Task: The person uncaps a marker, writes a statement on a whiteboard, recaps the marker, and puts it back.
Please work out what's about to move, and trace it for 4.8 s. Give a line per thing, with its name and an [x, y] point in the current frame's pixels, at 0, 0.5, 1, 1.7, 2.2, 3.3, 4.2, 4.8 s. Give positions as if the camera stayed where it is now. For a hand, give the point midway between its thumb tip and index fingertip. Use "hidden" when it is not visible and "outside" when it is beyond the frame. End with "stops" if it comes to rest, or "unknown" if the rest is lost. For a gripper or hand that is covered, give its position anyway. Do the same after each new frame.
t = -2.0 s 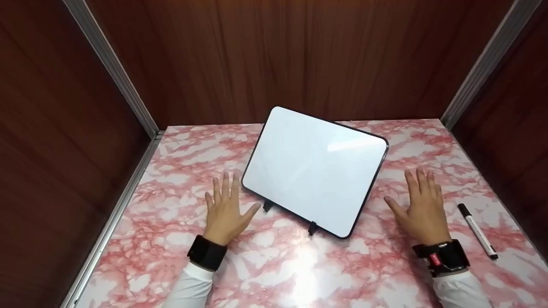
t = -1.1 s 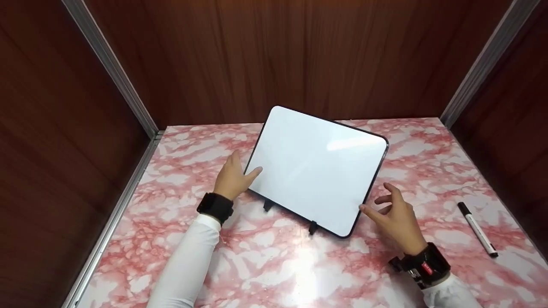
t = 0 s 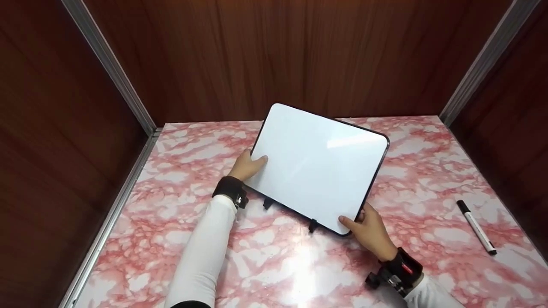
black-framed whiteboard with stand: [315, 169] [315, 168] [315, 169] [315, 169] [316, 169] [318, 170] [332, 191] [333, 192]
left hand: [266, 153] [263, 153] [264, 161] [270, 176] [270, 177] [269, 167] [279, 184] [279, 185]
right hand: [346, 208] [348, 209] [356, 205] [371, 198] [372, 194] [368, 167] [384, 189] [394, 186]

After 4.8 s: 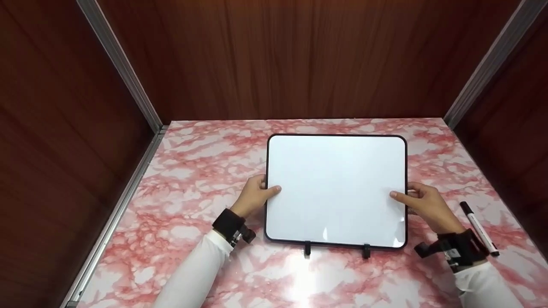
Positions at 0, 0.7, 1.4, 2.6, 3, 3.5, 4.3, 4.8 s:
white dry-erase marker: [479, 229] [479, 229] [477, 227] [438, 187] [392, 190] [356, 210] [341, 225] [341, 229]
black marker cap: [465, 207] [465, 207] [464, 207] [427, 168] [376, 176] [337, 204] [325, 222] [325, 225]
left hand: [284, 183] [284, 182] [284, 183] [271, 172] [303, 189] [327, 203] [326, 221] [324, 227]
right hand: [397, 186] [470, 201] [476, 227] [436, 183] [392, 189] [356, 209] [342, 224] [345, 230]

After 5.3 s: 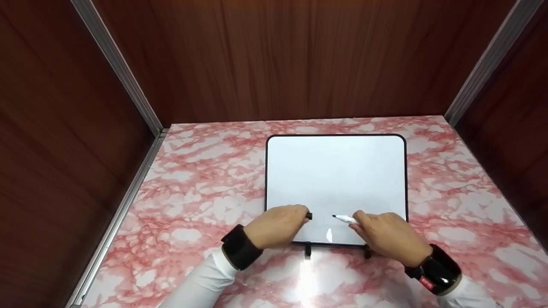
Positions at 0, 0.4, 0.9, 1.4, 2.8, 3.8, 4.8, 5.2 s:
white dry-erase marker: [355, 222] [371, 218] [370, 221] [368, 225] [366, 227] [364, 204] [374, 211] [363, 213]
black marker cap: [308, 216] [286, 206] [261, 199] [243, 190] [241, 206] hidden [239, 208] [239, 208]
left hand: [310, 219] [288, 209] [266, 201] [249, 194] [243, 207] [274, 194] [284, 201] [285, 205]
right hand: [358, 223] [374, 219] [370, 220] [367, 224] [364, 226] [363, 210] [362, 206] [355, 201]

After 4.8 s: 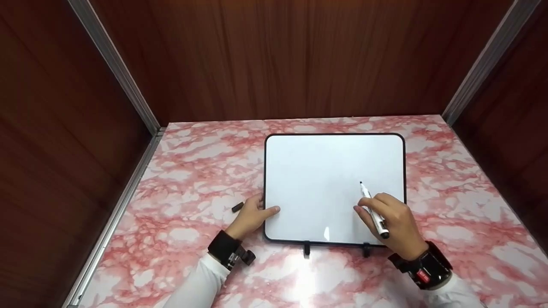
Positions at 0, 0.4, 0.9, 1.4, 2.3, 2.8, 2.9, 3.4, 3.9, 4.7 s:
white dry-erase marker: [373, 210] [362, 212] [336, 205] [317, 197] [302, 177] stops
right hand: [361, 205] [354, 200] [329, 197] [307, 189] [296, 171] stops

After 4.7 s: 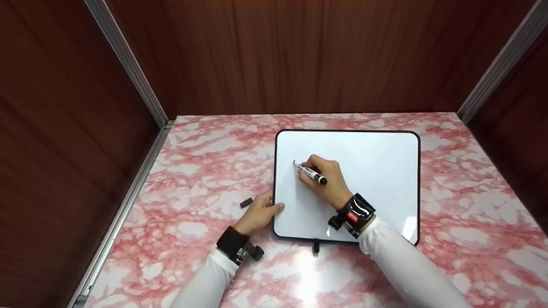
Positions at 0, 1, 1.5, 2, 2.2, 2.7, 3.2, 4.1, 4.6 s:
white dry-erase marker: [311, 174] [308, 189] [311, 185] [311, 180] [313, 180] [318, 180] [318, 180] [319, 172] [319, 176]
right hand: [307, 168] [305, 187] [307, 180] [306, 176] [309, 175] [313, 175] [314, 175] [314, 166] [314, 170]

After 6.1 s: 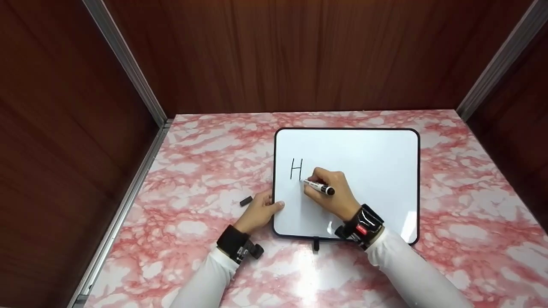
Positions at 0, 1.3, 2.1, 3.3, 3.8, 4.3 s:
white dry-erase marker: [318, 187] [326, 183] [325, 177] [325, 189] [329, 187] [329, 187]
right hand: [314, 183] [321, 178] [320, 173] [320, 184] stops

